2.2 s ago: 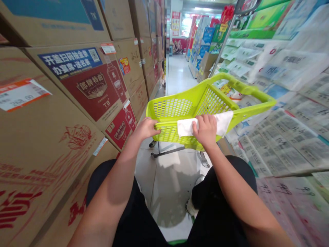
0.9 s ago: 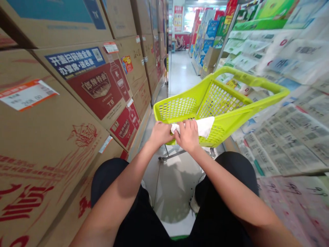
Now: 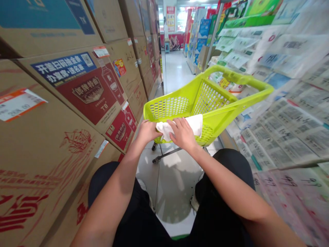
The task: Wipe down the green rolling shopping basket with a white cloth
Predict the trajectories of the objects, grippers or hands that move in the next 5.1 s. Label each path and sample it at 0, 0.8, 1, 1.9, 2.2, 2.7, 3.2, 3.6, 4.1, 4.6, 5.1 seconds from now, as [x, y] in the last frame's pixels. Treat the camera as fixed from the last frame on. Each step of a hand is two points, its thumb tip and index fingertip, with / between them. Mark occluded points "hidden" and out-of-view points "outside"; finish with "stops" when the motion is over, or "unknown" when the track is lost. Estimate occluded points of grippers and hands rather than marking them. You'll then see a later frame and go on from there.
white cloth: [182, 128] [183, 127] [200, 122] [205, 118] [186, 125] [205, 119] [213, 117] [188, 126] [197, 123] [216, 117] [203, 120]
left hand: [162, 132]/[159, 129] [162, 132]/[160, 128] [162, 130]/[157, 127] [164, 131]/[158, 128] [165, 132]/[161, 129] [164, 132]/[159, 128] [162, 132]/[160, 126] [168, 133]/[166, 128] [165, 132]/[163, 128] stops
right hand: [170, 133]/[168, 121] [175, 133]/[169, 120] [190, 123]/[190, 113] [194, 114]/[194, 117] [172, 126]/[175, 123] [187, 118]/[190, 118] [196, 114]/[197, 117] [169, 131]/[172, 126] [180, 124]/[182, 121] [200, 113]/[199, 116] [189, 118]/[189, 119]

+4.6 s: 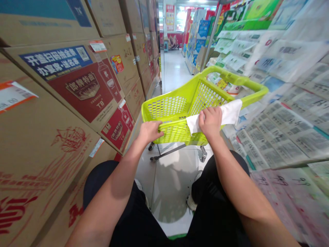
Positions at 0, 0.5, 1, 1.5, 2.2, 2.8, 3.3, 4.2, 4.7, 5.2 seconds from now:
green rolling shopping basket: [192, 107] [193, 106] [194, 106] [194, 106] [194, 105] [193, 105] [192, 106] [186, 110] [185, 109] [182, 106]
white cloth: [215, 117] [202, 120] [188, 125] [198, 122] [187, 125] [187, 125] [208, 118] [209, 113] [198, 125] [196, 124]
left hand: [162, 131]/[161, 126] [163, 131]/[161, 127] [165, 132]/[163, 128] [164, 132]/[163, 127] [167, 132]/[165, 128] [165, 132]/[163, 128] [161, 131]/[158, 127] [165, 143]/[161, 133] [168, 138]/[160, 133] [172, 135]/[163, 131]
right hand: [199, 113]/[198, 115] [188, 118]/[188, 118] [169, 132]/[171, 122] [182, 124]/[183, 119] [170, 130]/[172, 122] [173, 128]/[175, 121] [191, 117]/[191, 115] [200, 116]/[196, 117] [175, 137]/[181, 135] [183, 133]/[181, 130]

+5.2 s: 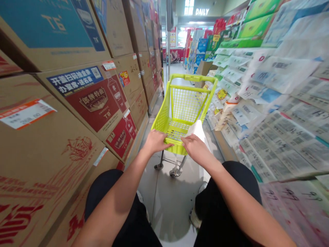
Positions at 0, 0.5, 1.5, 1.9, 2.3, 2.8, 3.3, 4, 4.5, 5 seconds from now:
green rolling shopping basket: [183, 117] [185, 117] [185, 117] [185, 117] [185, 117] [185, 117] [186, 117] [185, 116] [181, 113] [178, 113]
white cloth: [197, 134] [197, 140] [194, 141] [187, 142] [188, 140] [188, 145] [188, 144] [192, 143] [188, 140] [186, 138]
left hand: [173, 145]/[164, 141] [181, 141]/[178, 137] [178, 141]/[175, 139] [175, 135]/[175, 134] [170, 128]/[168, 123] [165, 131]/[168, 126] [170, 131]/[171, 128] [177, 136]/[175, 132] [176, 136]/[174, 129] [170, 133]/[170, 127]
right hand: [184, 144]/[182, 140] [180, 134]/[179, 127] [181, 142]/[185, 143] [204, 127]/[208, 120] [208, 129]/[210, 125] [206, 129]/[209, 133] [177, 144]/[180, 137] [185, 136]/[187, 140] [188, 132]/[190, 137] [183, 132]/[186, 136]

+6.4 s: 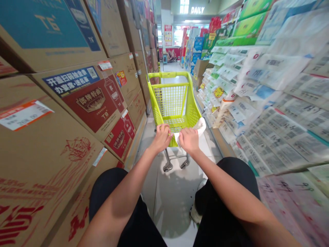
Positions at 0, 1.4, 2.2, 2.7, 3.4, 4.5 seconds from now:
white cloth: [191, 132] [184, 139] [184, 139] [186, 138] [183, 141] [186, 138]
left hand: [171, 132]/[171, 133] [164, 135]/[168, 133] stops
right hand: [180, 133]/[181, 135] [175, 138]/[178, 137] [175, 139]/[179, 137] [184, 137]/[186, 135] [175, 139]/[178, 138] [179, 137]/[182, 135]

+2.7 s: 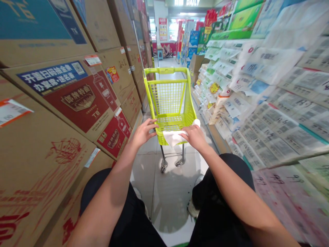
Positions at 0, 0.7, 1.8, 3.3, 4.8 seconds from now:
white cloth: [181, 135] [178, 139] [181, 135] [175, 139] [179, 139]
left hand: [158, 133]/[159, 128] [161, 134]/[162, 130] [160, 133]/[161, 129] [162, 134]/[164, 131] [164, 134]/[166, 131]
right hand: [179, 134]/[182, 133] [170, 137]/[173, 136] [174, 135]/[177, 133] [169, 137]/[171, 136] [171, 137]/[174, 136]

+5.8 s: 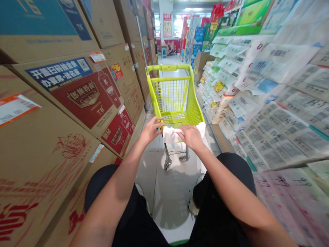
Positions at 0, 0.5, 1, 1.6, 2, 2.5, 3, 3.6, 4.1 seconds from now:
green rolling shopping basket: [174, 106] [176, 107] [179, 108] [181, 111] [183, 114] [181, 115] [179, 114] stops
white cloth: [182, 134] [185, 138] [194, 142] [209, 141] [208, 136] [209, 142] [207, 142] [201, 138] [194, 136]
left hand: [164, 130]/[165, 126] [170, 133]/[172, 130] [171, 137]/[175, 124] [173, 123]/[172, 113] [180, 125]/[176, 118] [185, 130]/[182, 124] [185, 125]/[188, 125] [186, 117]/[191, 117] [173, 114]/[178, 118]
right hand: [177, 133]/[179, 131] [173, 136]/[174, 135] [187, 141]/[188, 141] [197, 137]/[200, 144] [208, 122]/[198, 118] [197, 138]/[200, 132] [194, 136]/[197, 135] [192, 130]/[193, 124] [198, 129]/[199, 130]

